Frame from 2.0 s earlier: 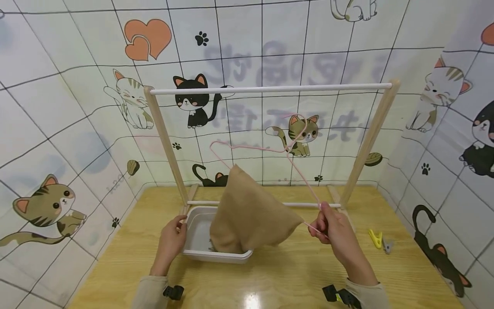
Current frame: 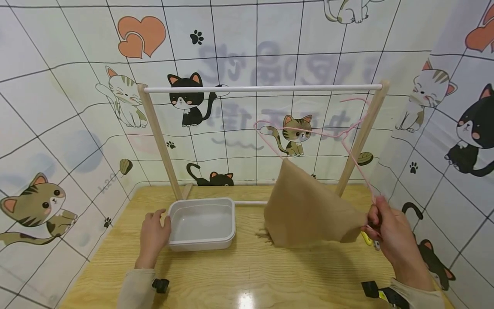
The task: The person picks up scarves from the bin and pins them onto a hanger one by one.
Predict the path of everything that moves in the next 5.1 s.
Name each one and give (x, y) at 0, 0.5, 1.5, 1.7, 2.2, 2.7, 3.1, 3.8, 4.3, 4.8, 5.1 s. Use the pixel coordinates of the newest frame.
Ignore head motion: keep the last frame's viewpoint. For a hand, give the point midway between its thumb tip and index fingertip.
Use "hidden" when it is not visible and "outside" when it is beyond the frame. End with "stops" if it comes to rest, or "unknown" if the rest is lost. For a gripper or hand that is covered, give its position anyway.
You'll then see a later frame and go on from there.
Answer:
tan fringed scarf: (309, 210) (291, 217) (269, 231) (268, 232) (258, 228) (257, 226) (259, 233) (260, 237) stops
pink wire hanger: (328, 159) (297, 165) (267, 174) (266, 174) (261, 177) (259, 183) (259, 183) (262, 183) (263, 182) (257, 182) (257, 181)
left hand: (169, 213) (230, 201) (249, 209) (247, 207) (241, 196) (239, 189) (243, 195) (227, 192) (221, 195) (283, 215) (291, 218)
right hand: (382, 211) (357, 208) (329, 204) (328, 206) (324, 212) (323, 219) (324, 219) (324, 218) (325, 218) (321, 214) (321, 213)

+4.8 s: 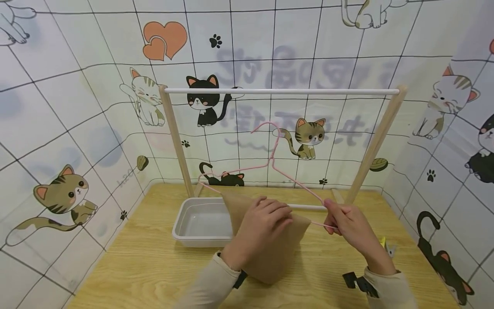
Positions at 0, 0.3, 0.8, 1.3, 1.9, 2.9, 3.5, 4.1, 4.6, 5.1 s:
tan fringed scarf: (269, 240) (269, 240) (274, 236) (282, 230) (276, 232) (276, 224) (279, 231) (279, 234) stops
pink wire hanger: (269, 182) (269, 181) (271, 176) (283, 169) (284, 171) (285, 167) (284, 170) (279, 174) (276, 177) (272, 177)
left hand: (294, 216) (302, 219) (312, 214) (248, 189) (254, 210) (242, 190) (225, 193) (289, 206) (295, 208) (303, 210)
right hand: (332, 217) (333, 215) (338, 211) (350, 207) (351, 206) (354, 207) (354, 208) (350, 207) (348, 207) (340, 206)

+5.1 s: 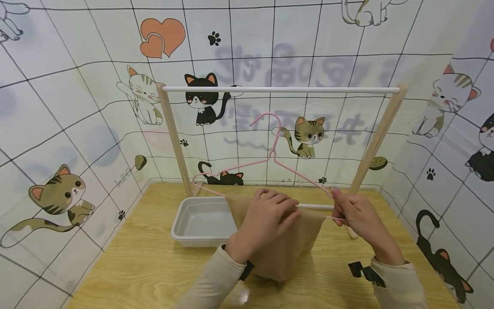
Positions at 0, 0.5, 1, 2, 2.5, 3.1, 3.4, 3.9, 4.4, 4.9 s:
left hand: (304, 210) (312, 216) (303, 215) (316, 216) (307, 242) (314, 233) (317, 233) (289, 206) (279, 209) (232, 184)
right hand: (341, 206) (334, 207) (339, 207) (341, 204) (345, 203) (344, 203) (344, 203) (344, 204) (343, 205) (353, 206)

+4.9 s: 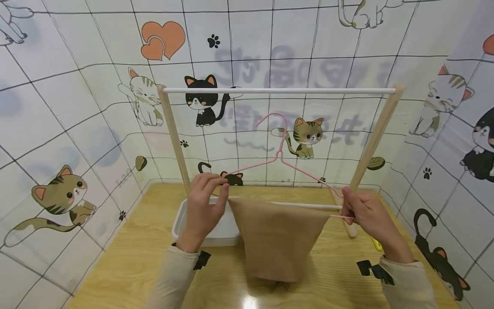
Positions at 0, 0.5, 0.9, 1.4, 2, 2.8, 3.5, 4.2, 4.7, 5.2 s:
tan fringed scarf: (278, 239) (279, 239) (280, 240) (279, 241) (279, 242) (272, 243) (267, 242) (265, 245) (269, 241) (274, 239)
pink wire hanger: (278, 176) (278, 178) (278, 180) (276, 182) (277, 183) (270, 178) (265, 177) (265, 182) (268, 178) (272, 176)
yellow clothespin: (377, 245) (377, 245) (377, 245) (377, 245) (377, 245) (377, 245) (377, 245) (377, 245) (377, 245) (370, 233)
left hand: (232, 183) (229, 183) (228, 189) (225, 193) (224, 193) (212, 192) (206, 192) (204, 195) (208, 193) (213, 191)
right hand: (350, 205) (348, 204) (348, 205) (346, 206) (347, 206) (354, 197) (383, 201) (384, 223) (381, 228) (378, 237)

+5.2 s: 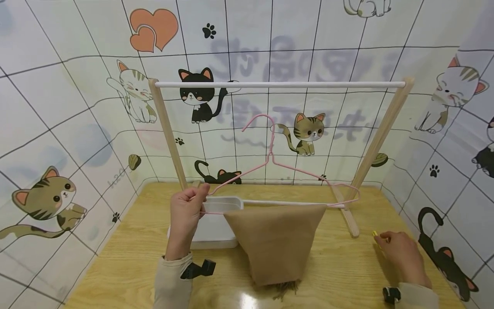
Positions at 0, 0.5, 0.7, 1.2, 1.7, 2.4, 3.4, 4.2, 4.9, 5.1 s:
yellow clothespin: (376, 235) (375, 239) (374, 241) (379, 234) (395, 220) (399, 212) (395, 206) (383, 208) (363, 211) (358, 212)
right hand: (382, 237) (382, 243) (381, 246) (386, 239) (398, 217) (408, 207) (407, 207) (400, 211) (381, 213) (377, 214)

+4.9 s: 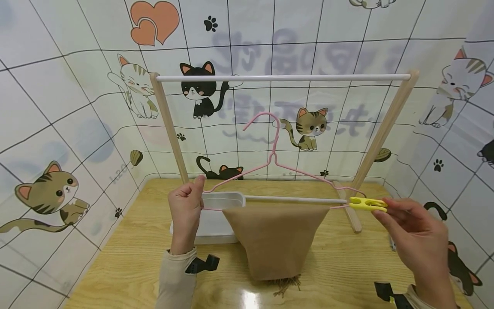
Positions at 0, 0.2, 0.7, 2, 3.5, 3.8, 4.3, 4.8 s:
yellow clothespin: (368, 204) (363, 205) (346, 209) (293, 207) (252, 207) (248, 208) (241, 209) (238, 210)
right hand: (385, 208) (380, 208) (361, 212) (307, 210) (264, 209) (258, 210) (250, 209) (246, 210)

